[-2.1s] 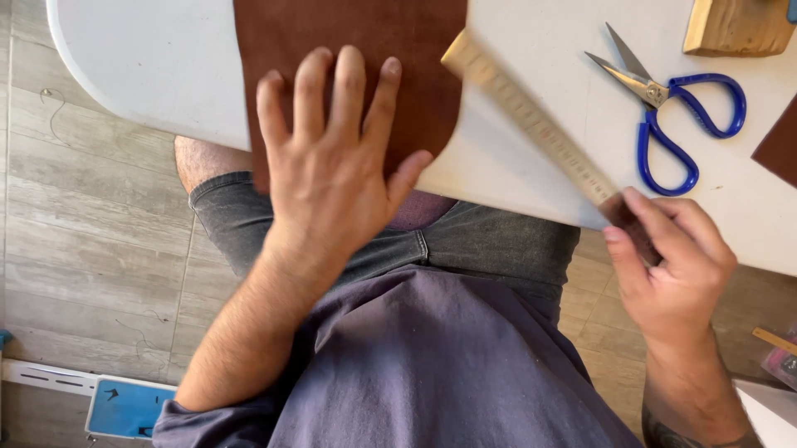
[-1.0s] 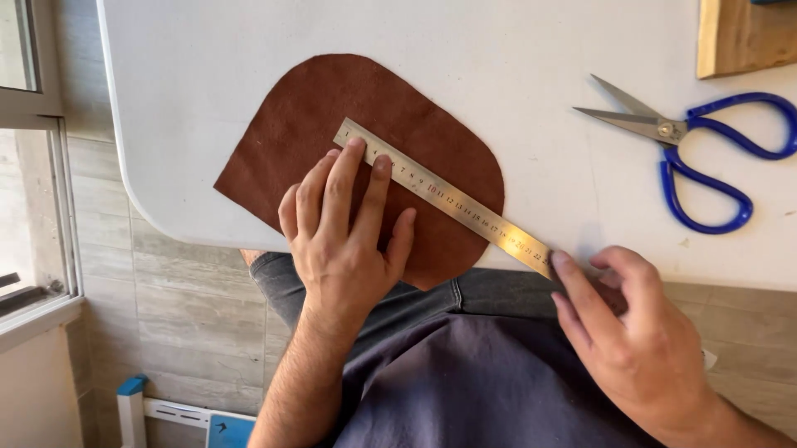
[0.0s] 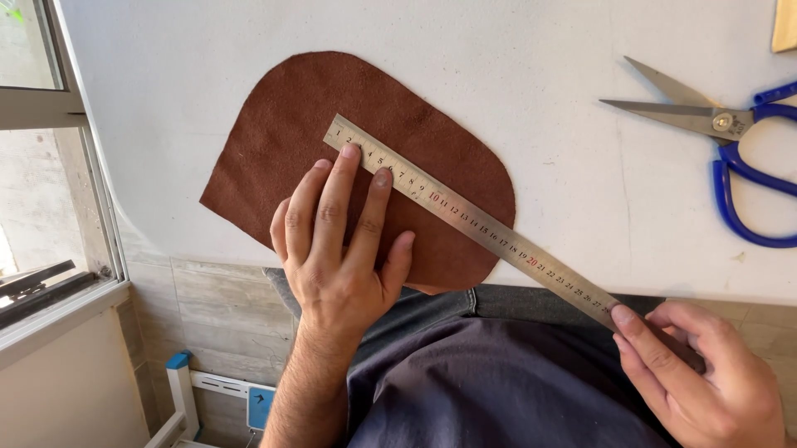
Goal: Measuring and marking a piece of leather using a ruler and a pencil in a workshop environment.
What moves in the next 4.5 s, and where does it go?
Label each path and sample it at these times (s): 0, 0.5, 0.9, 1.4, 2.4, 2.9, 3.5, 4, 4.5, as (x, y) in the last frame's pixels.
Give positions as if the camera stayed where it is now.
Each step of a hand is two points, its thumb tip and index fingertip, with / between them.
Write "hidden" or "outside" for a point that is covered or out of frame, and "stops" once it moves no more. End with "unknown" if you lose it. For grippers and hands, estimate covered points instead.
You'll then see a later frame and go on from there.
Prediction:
steel ruler: (508, 245) (510, 248) (509, 250) (485, 237) (453, 216) stops
right hand: (627, 330)/(625, 305) (630, 333)/(624, 308) (631, 335)/(623, 310) (600, 326)/(593, 297) (589, 319)/(598, 290) stops

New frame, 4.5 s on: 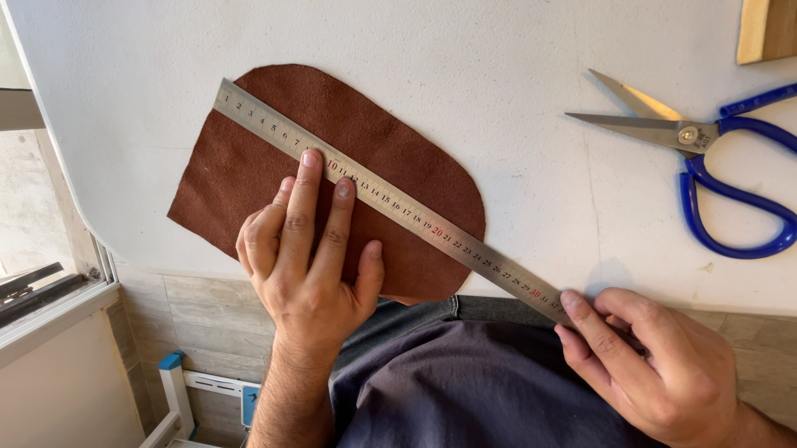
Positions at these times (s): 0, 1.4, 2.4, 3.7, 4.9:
brown leather piece: (330, 182) (328, 182) (325, 183) (305, 209) (306, 175)
steel ruler: (423, 221) (424, 223) (424, 224) (402, 236) (404, 206)
left hand: (373, 243)/(348, 181) (370, 241)/(347, 181) (369, 242)/(344, 183) (361, 253)/(339, 195) (363, 235)/(351, 176)
right hand: (564, 321)/(571, 293) (564, 320)/(571, 295) (565, 318)/(570, 295) outside (431, 149)/(379, 135)

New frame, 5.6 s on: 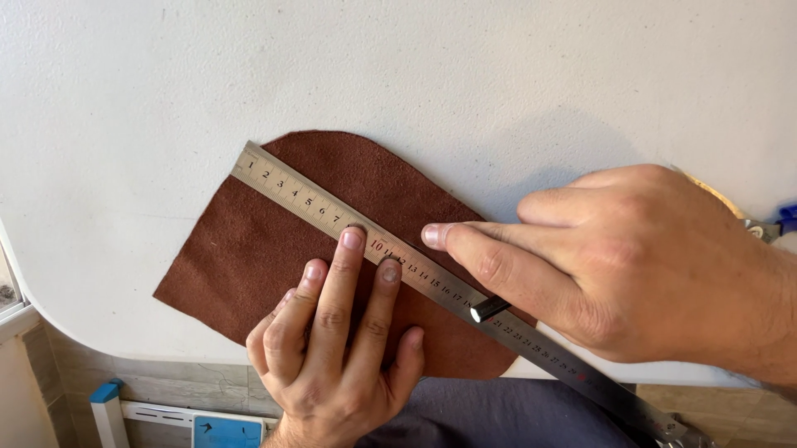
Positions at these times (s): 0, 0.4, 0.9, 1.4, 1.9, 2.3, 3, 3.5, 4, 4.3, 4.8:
black pen: (496, 305) (496, 303) (496, 304) (496, 305) (689, 282) (554, 252) (549, 251) (524, 244) (478, 221) (485, 248) (451, 219)
right hand: (500, 253)/(440, 225) (500, 255)/(445, 224) (502, 251)/(443, 224) (500, 256)/(444, 224) (743, 265)/(680, 228) (495, 235)/(482, 236) (487, 235)/(479, 239) (463, 234)/(455, 227) (409, 226)/(406, 205) (412, 244)/(414, 230) (377, 222)/(379, 202)

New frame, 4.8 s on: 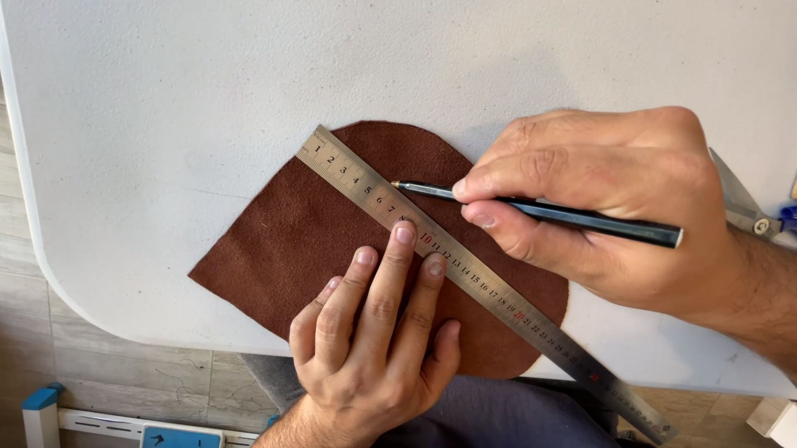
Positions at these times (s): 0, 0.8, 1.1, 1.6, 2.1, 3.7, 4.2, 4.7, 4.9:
brown leather piece: (386, 249) (386, 248) (385, 248) (388, 243) (393, 240) stops
black pen: (539, 210) (542, 215) (531, 207) (610, 270) (640, 299) hidden hidden (680, 369) (681, 368)
left hand: (453, 326)/(435, 255) (454, 327)/(435, 254) (454, 326)/(435, 253) (461, 321)/(438, 252) stops
right hand: (467, 209)/(463, 192) (468, 213)/(463, 197) (461, 210)/(453, 193) (543, 265)/(528, 253) (575, 295)/(562, 277) unknown

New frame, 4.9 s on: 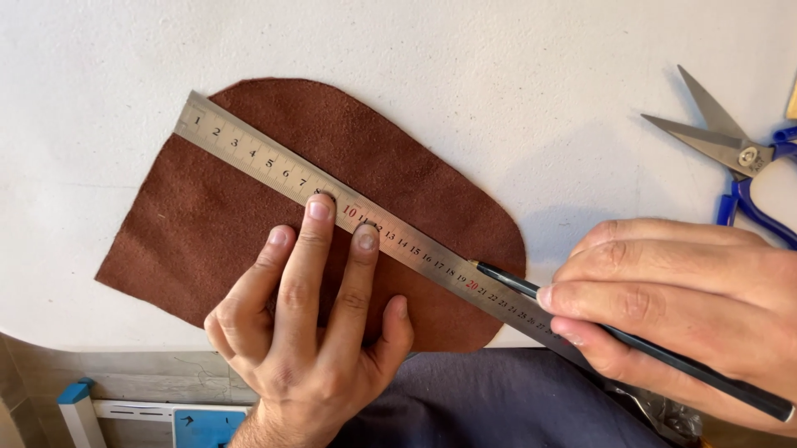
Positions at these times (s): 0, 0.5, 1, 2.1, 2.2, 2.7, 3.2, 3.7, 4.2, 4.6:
brown leather piece: (311, 217) (313, 215) (316, 214) (308, 255) (309, 261) (316, 276) (237, 295) (250, 261) (274, 227) (264, 243)
steel ruler: (451, 270) (452, 270) (453, 271) (441, 264) (448, 278) (474, 176) (489, 141) (516, 127) outside outside
black pen: (633, 340) (632, 342) (643, 352) (590, 342) (597, 372) (677, 254) (717, 207) (704, 215) (722, 66) (784, 186)
blue-handled scissors: (755, 161) (755, 161) (755, 161) (755, 161) (755, 161) (755, 161) (755, 161) (755, 161) (795, 152) outside
left hand: (397, 300)/(369, 230) (400, 301)/(371, 230) (401, 303)/(372, 231) (391, 308)/(356, 236) (391, 311)/(356, 240) (386, 310)/(330, 262) (304, 322)/(260, 299) (319, 233)/(253, 173) (326, 206)/(305, 94) (326, 384)/(340, 345)
right hand: (558, 328)/(540, 306) (572, 327)/(553, 323) (561, 326)/(547, 317) (510, 357)/(538, 335) (513, 381)/(554, 359) (608, 250)/(629, 256) (638, 203)/(661, 215) (613, 211)/(650, 216) (635, 90)/(666, 89) (705, 188)/(672, 149)

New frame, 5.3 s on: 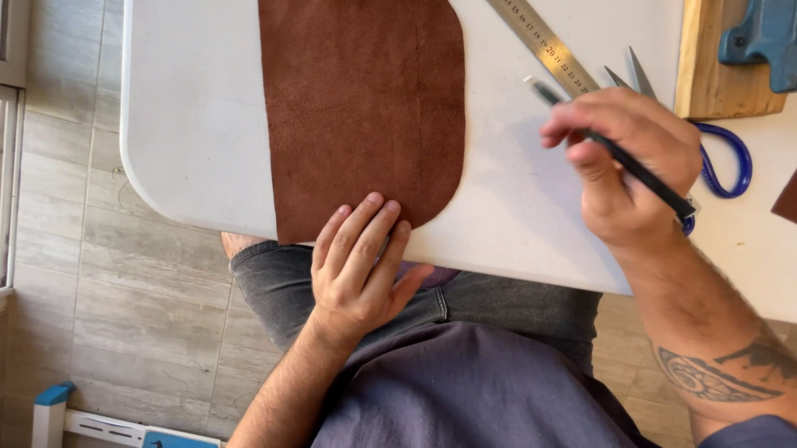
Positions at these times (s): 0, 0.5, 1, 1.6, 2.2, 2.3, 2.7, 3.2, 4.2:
brown leather piece: (361, 115) (361, 125) (361, 136) stops
black pen: (613, 149) (528, 157) (529, 171) (519, 178) (513, 187) (515, 186) (519, 166) (524, 170) (519, 177)
left hand: (433, 272)/(409, 225) (472, 283)/(438, 206) (465, 259)/(443, 200) (460, 254)/(444, 198) stops
right hand: (565, 160)/(554, 121) (443, 164)/(449, 160) (435, 169)/(448, 167) (430, 169)/(442, 165) (428, 175)/(439, 169) (428, 175)/(439, 168) (435, 160)/(450, 161) (435, 163)/(446, 165) (431, 169)/(443, 169)

